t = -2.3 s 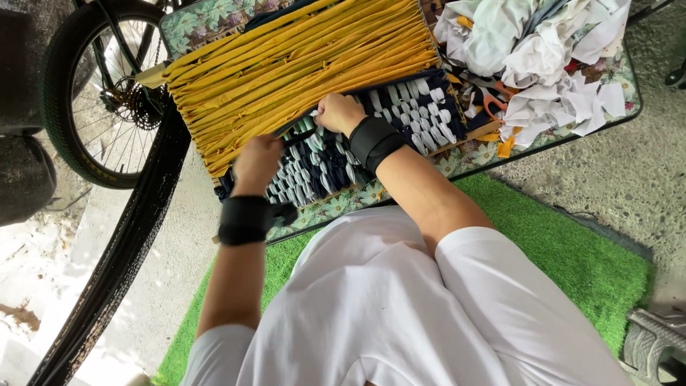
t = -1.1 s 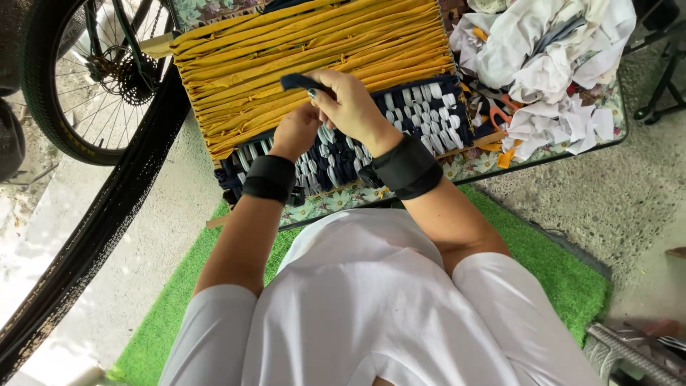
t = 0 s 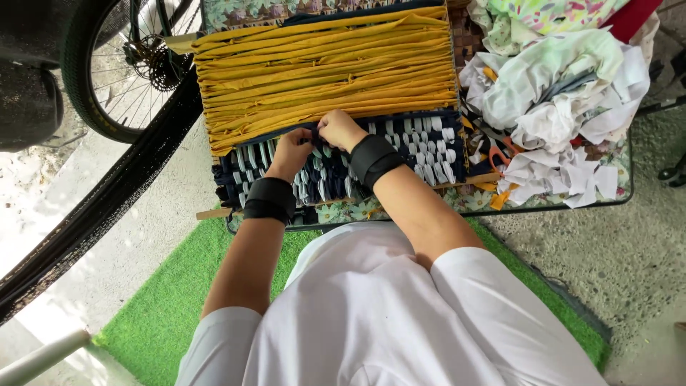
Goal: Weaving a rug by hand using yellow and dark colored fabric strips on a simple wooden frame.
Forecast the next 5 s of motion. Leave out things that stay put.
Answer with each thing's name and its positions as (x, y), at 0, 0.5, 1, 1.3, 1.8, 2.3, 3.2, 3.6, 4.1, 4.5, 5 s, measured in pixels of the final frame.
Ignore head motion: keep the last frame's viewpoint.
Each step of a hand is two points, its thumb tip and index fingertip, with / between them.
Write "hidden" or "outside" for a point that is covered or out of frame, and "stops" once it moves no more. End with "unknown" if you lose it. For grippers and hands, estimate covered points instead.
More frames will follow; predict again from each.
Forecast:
dark navy fabric strip: (313, 132) (306, 138) (273, 148) (281, 136) (348, 94) (334, 129) (311, 127) (285, 144) (300, 135) (335, 105) (337, 121)
left hand: (314, 142)/(316, 137) (297, 147)/(293, 138) (208, 168)/(218, 167) (242, 147)/(249, 143) (330, 132)/(333, 129) (329, 131)/(321, 126) (317, 135)/(305, 129) (233, 153)/(242, 153) (278, 138)/(286, 135) (338, 139)/(344, 136) (337, 129)/(335, 126)
right hand: (319, 128)/(320, 129) (316, 129)/(320, 126) (329, 128)/(327, 122) (314, 130)/(319, 117) (349, 106)/(342, 87) (336, 119)/(334, 116) (318, 126)/(326, 129) (330, 123)/(338, 124) (303, 137)/(304, 120) (340, 111)/(335, 108) (339, 118)/(338, 114)

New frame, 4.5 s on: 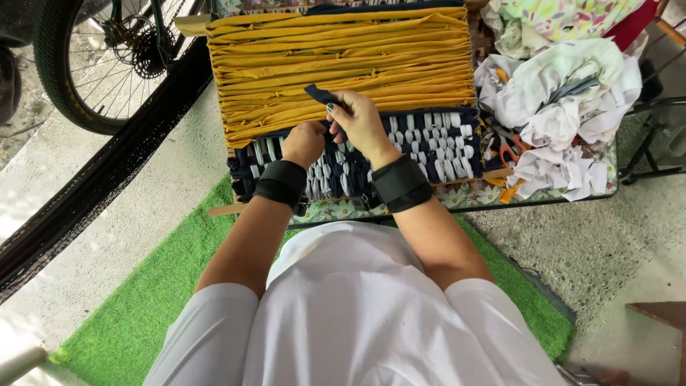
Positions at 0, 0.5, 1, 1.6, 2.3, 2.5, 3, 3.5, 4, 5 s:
dark navy fabric strip: (324, 99) (323, 115) (291, 117) (258, 136) (291, 94) (315, 94) (318, 106) (289, 112) (270, 120) (296, 96)
left hand: (320, 134)/(326, 131) (318, 124)/(316, 121) (289, 129)/(291, 123) (213, 136)/(213, 135) (280, 92)/(287, 92) (318, 116)/(314, 117) (315, 117)/(298, 112) (287, 121)/(290, 117) (257, 114)/(261, 112) (297, 115)/(295, 124)
right hand: (329, 105)/(324, 102) (325, 112)/(324, 108) (300, 120)/(301, 121) (290, 116)/(305, 118) (297, 103)/(296, 105) (320, 99)/(316, 99) (324, 106)/(316, 106) (296, 113)/(296, 110) (282, 110)/(291, 115) (302, 96)/(296, 92)

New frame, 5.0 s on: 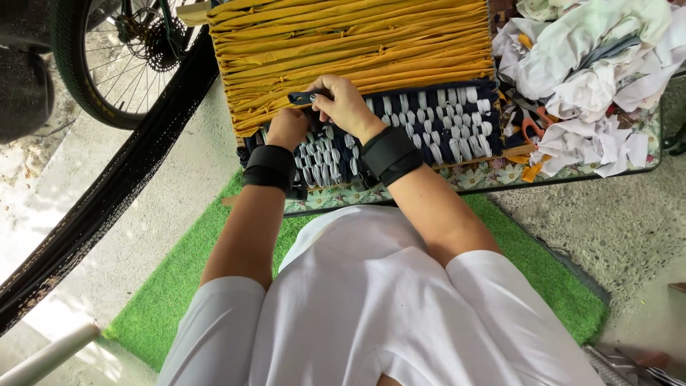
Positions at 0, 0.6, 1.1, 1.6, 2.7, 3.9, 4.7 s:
dark navy fabric strip: (307, 99) (303, 125) (286, 122) (268, 132) (290, 126) (265, 118) (289, 125)
left hand: (310, 114)/(310, 123) (302, 125)/(302, 131) (296, 130)/(281, 119) (250, 138)/(239, 135) (294, 128)/(297, 129) (258, 116)/(265, 111) (285, 125)/(287, 129)
right hand: (313, 97)/(307, 94) (308, 120)/(308, 120) (298, 121)/(301, 123) (300, 110)/(301, 108) (303, 123)/(307, 127) (272, 117)/(266, 102) (296, 123)/(302, 123)

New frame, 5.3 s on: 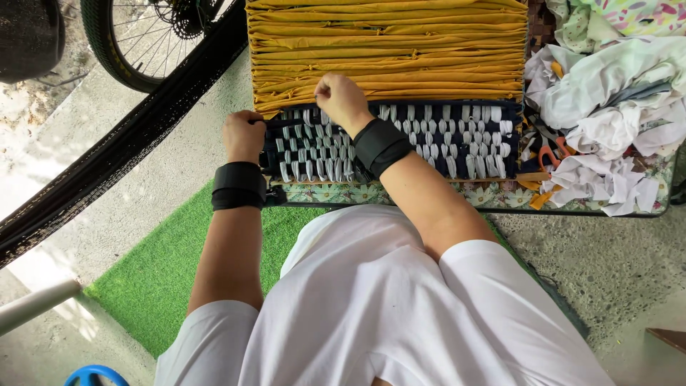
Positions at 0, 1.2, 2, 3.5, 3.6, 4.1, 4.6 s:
dark navy fabric strip: (283, 122) (303, 117) (292, 122) (301, 133) (300, 134) (312, 100) (322, 108)
left hand: (259, 123)/(259, 115) (300, 114)/(302, 116) (282, 122)/(285, 117) (277, 138)/(282, 131) (277, 138)/(282, 131) (301, 99)/(304, 95) (324, 119)/(317, 120)
right hand: (316, 94)/(317, 94) (310, 122)/(318, 116) (308, 111)/(307, 114) (333, 115)/(332, 114) (324, 117)/(322, 114) (315, 106)/(310, 100) (325, 107)/(325, 107)

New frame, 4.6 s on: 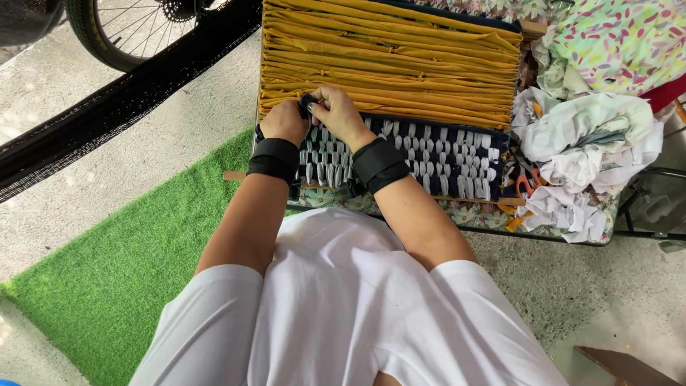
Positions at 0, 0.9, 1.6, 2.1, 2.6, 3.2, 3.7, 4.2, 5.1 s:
dark navy fabric strip: (307, 104) (303, 117) (272, 113) (276, 105) (285, 99) (285, 116) (269, 116) (270, 110) (273, 106)
left hand: (304, 116)/(297, 116) (299, 114)/(297, 118) (258, 115)/(262, 108) (266, 105)/(272, 101) (282, 110)/(275, 113) (285, 121)/(284, 122) (257, 113)/(257, 108) (261, 107)/(265, 106) (271, 104)/(269, 104)
right hand: (310, 104)/(310, 103) (310, 119)/(315, 117) (302, 106)/(307, 111) (286, 106)/(286, 101) (290, 102)/(287, 103) (292, 123)/(297, 121) (297, 106)/(294, 106) (275, 115)/(274, 107) (277, 103)/(279, 104)

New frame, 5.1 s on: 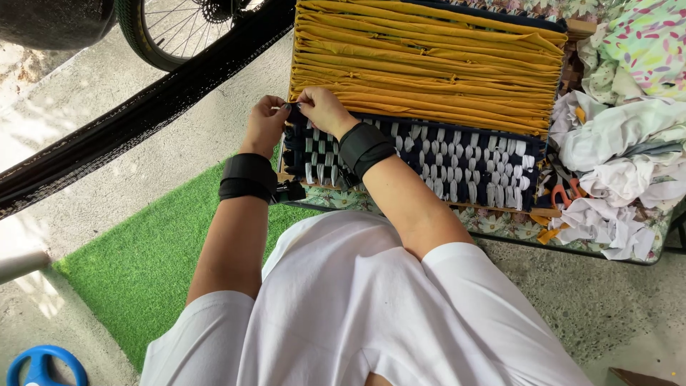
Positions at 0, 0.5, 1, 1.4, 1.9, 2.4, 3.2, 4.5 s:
dark navy fabric strip: (293, 109) (297, 112) (295, 115) (292, 120) (292, 121) (296, 126) (324, 113) (327, 130)
left hand: (290, 108)/(289, 107) (291, 116)/(293, 109) (285, 118)/(287, 111) (284, 120)/(284, 115) (287, 126)/(285, 122) (287, 124)/(287, 121) (321, 117)/(309, 114) (373, 151)/(372, 129)
right hand: (296, 107)/(298, 108) (305, 108)/(301, 109) (302, 118)/(302, 110) (301, 119)/(300, 114) (301, 120)/(302, 119) (312, 104)/(314, 102) (421, 166)/(434, 146) (440, 162)/(452, 154)

